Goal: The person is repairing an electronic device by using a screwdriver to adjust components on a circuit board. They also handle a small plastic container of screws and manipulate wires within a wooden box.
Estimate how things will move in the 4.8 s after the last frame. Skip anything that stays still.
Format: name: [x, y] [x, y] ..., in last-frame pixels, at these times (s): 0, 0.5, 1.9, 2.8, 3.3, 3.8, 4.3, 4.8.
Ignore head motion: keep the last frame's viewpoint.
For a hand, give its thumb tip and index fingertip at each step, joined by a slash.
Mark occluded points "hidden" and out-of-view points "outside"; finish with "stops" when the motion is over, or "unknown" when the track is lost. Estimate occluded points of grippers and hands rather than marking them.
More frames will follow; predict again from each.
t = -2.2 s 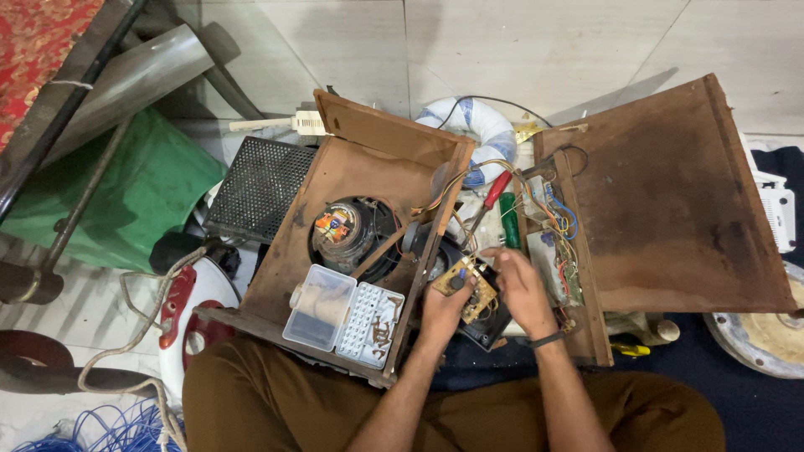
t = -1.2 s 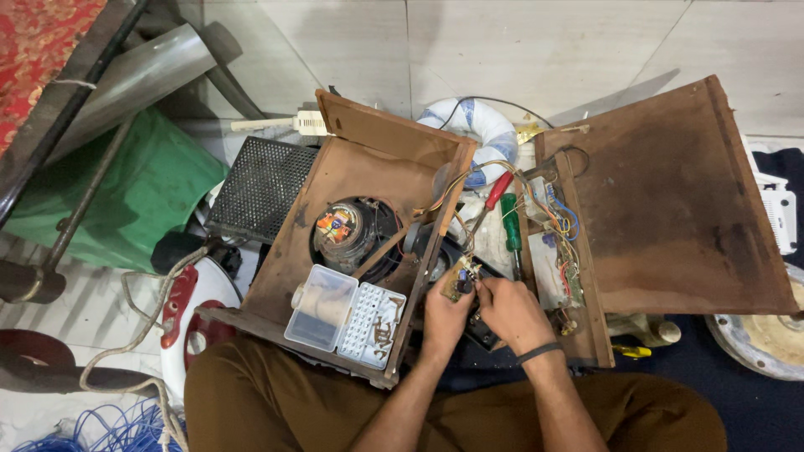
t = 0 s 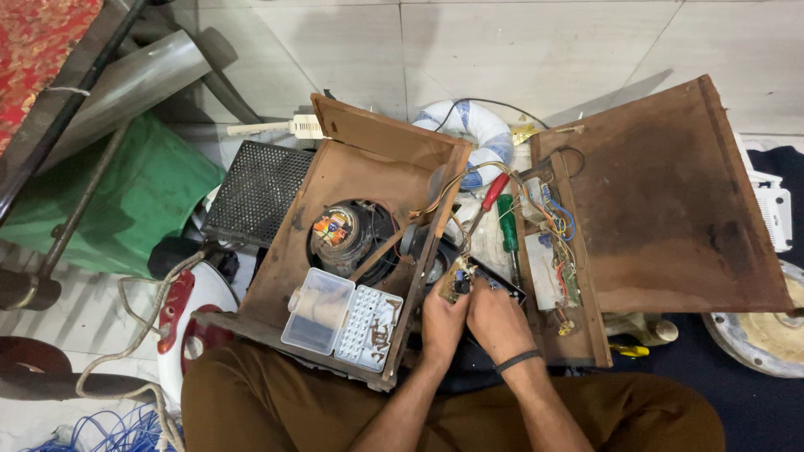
light green screwdriver: hidden hidden [535, 285] [536, 281] [535, 250] [530, 256] [524, 259] [521, 260]
left hand: [470, 287]/[463, 270] [466, 284]/[449, 258] [460, 280]/[454, 268] [460, 283]/[451, 266] [463, 284]/[451, 267] [465, 287]/[448, 263] stops
right hand: [477, 296]/[480, 291] [472, 281]/[474, 283] [494, 274]/[502, 270] [485, 271]/[497, 275] [485, 268]/[492, 266] [482, 277]/[492, 272] [475, 277]/[484, 272] [474, 273]/[483, 270]

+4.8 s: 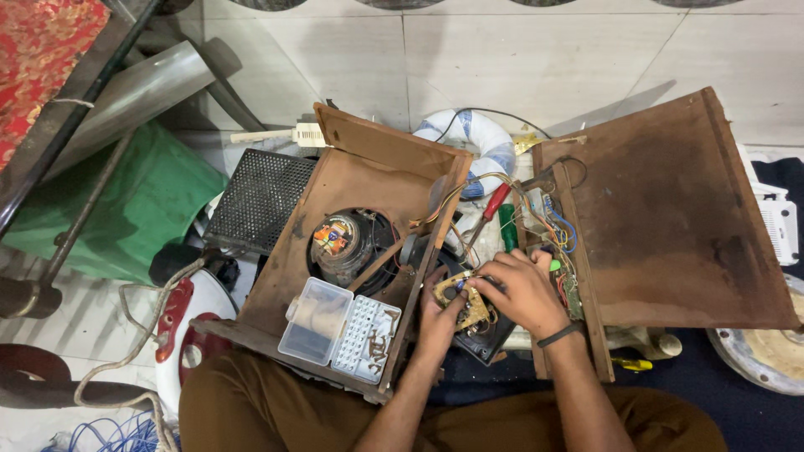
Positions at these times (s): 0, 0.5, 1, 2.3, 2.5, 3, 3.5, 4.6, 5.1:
light green screwdriver: [521, 272] [500, 280] [501, 288] [510, 279] [495, 273] [490, 269] [486, 271] [496, 281] [497, 288]
right hand: [473, 286]/[482, 282] [502, 249]/[491, 280] [518, 239]/[510, 276] [485, 279]/[496, 266] [475, 276]/[481, 267] [472, 276]/[476, 272] [470, 278]/[474, 274] [475, 276]/[474, 280] [479, 273]/[477, 277]

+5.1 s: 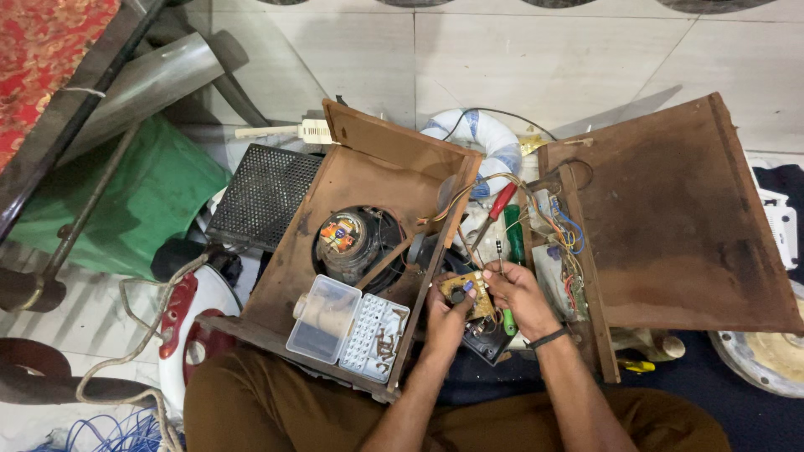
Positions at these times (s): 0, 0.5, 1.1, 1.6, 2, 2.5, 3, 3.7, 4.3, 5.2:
light green screwdriver: [504, 289] [510, 278] [511, 277] [509, 277] [513, 271] [513, 274] [523, 270] [521, 274] [520, 278] [527, 287]
left hand: [473, 292]/[459, 276] [472, 292]/[461, 280] [477, 295]/[460, 275] [472, 291]/[466, 274] [477, 296]/[470, 282] [489, 300]/[476, 280] [489, 299]/[474, 279] [475, 293]/[462, 273] [459, 280]/[448, 259] [446, 275]/[458, 262]
right hand: [486, 274]/[484, 278] [485, 274]/[482, 272] [487, 275]/[487, 269] [488, 272]/[497, 270] [497, 267]/[496, 259] [494, 271]/[494, 263] [501, 267]/[503, 260] [502, 268]/[498, 252] [499, 282]/[500, 272] [504, 281]/[502, 275]

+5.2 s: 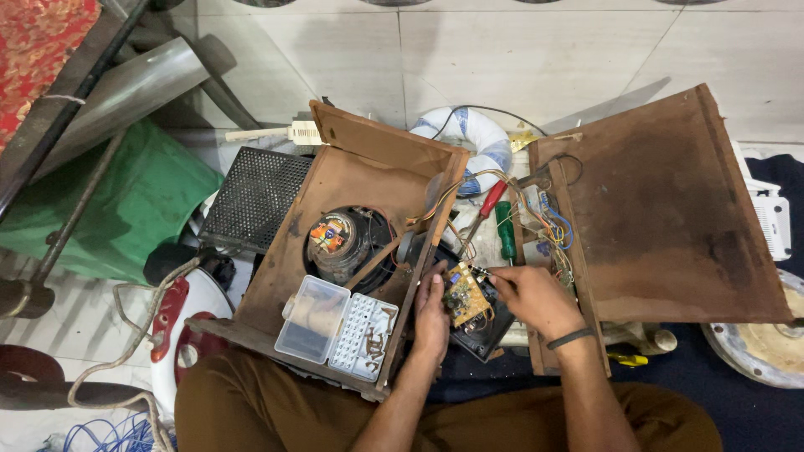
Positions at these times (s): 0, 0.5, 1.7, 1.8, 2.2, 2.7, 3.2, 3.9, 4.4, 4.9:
light green screwdriver: [515, 284] [531, 284] [533, 271] [534, 270] [534, 269] [534, 272] [533, 274] [532, 266] stops
left hand: [435, 275]/[447, 261] [439, 278]/[451, 273] [450, 283]/[445, 263] stops
right hand: [492, 279]/[491, 272] [494, 280]/[490, 271] [493, 276]/[489, 269] [488, 283]/[490, 272] [477, 287]/[493, 272] [472, 284]/[503, 286] [473, 284]/[503, 286] [489, 276]/[489, 275] stops

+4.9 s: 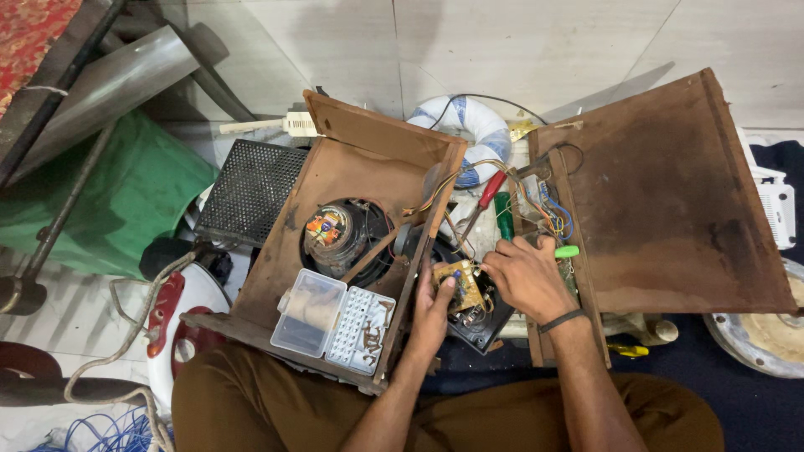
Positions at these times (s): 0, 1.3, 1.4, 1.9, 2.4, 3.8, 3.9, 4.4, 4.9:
light green screwdriver: [530, 259] [526, 260] [525, 261] [523, 264] [527, 258] [522, 258] [522, 258] [516, 261] [510, 285]
left hand: [452, 279]/[442, 253] [451, 277]/[443, 252] [452, 278]/[447, 254] [448, 276]/[444, 255] [450, 276]/[446, 254] [449, 277]/[461, 272] [450, 278]/[465, 277] stops
right hand: [485, 269]/[487, 268] [478, 267]/[482, 260] [478, 267]/[481, 261] [475, 268]/[481, 265] [492, 268]/[479, 262] [478, 264]/[482, 259] [478, 263]/[482, 258] [471, 260]/[474, 258] [478, 269]/[477, 260]

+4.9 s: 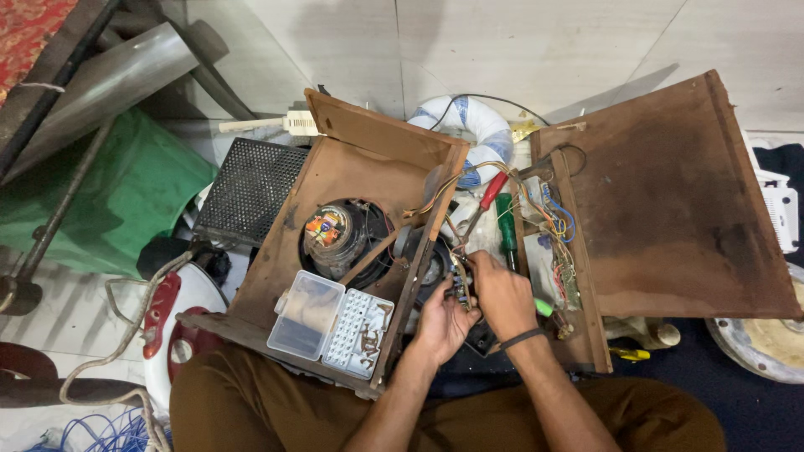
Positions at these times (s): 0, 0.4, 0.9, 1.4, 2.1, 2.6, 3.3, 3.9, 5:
light green screwdriver: [511, 286] [504, 295] [505, 279] [505, 263] [501, 278] [504, 267] [510, 284] [549, 264] [496, 263]
left hand: [449, 277]/[468, 281] [447, 276]/[463, 280] [448, 274]/[450, 256] [460, 282]/[442, 249] [452, 283]/[430, 250] [453, 287]/[435, 254] [454, 287]/[449, 262] [454, 285]/[448, 258] [463, 287]/[450, 263]
right hand: [479, 270]/[478, 261] [479, 272]/[478, 261] [485, 255]/[489, 253] [485, 264]/[495, 250] [480, 289]/[478, 277] [490, 274]/[491, 262] [511, 244]/[497, 232] [510, 241]/[490, 239] [483, 263]/[486, 263]

